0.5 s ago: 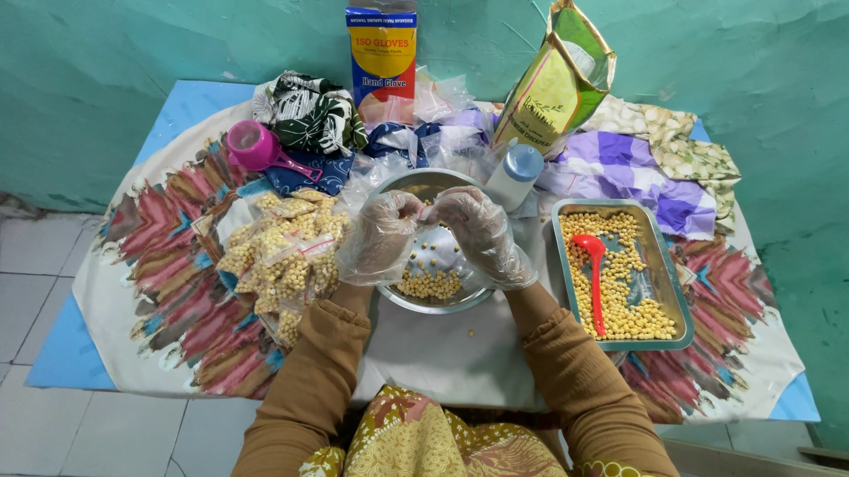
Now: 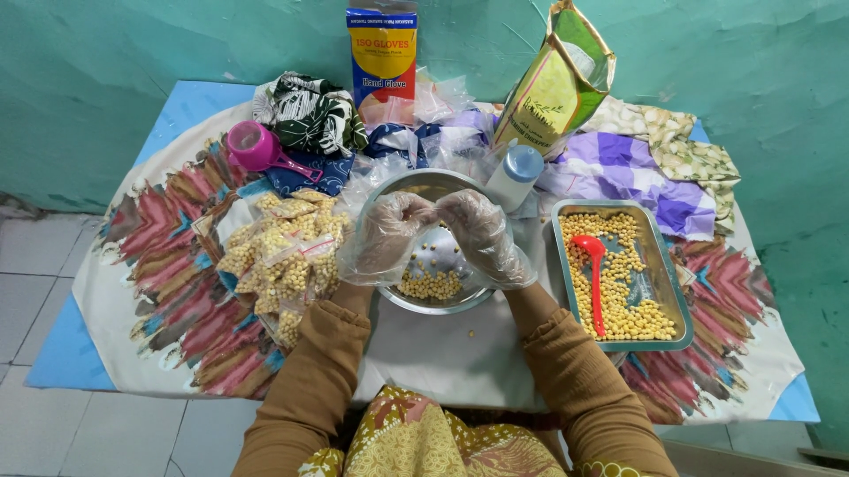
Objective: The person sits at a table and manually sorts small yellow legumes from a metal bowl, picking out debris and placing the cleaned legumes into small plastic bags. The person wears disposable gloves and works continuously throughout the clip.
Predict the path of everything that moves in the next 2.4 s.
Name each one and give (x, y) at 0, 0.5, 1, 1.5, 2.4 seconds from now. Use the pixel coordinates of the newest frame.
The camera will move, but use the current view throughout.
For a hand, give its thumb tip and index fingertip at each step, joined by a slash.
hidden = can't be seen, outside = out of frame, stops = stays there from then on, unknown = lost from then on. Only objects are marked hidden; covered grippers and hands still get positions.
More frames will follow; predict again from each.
left hand: (440, 216)/(434, 211) (439, 209)/(437, 203) (440, 213)/(439, 205) (436, 206)/(435, 187) (449, 223)/(442, 192)

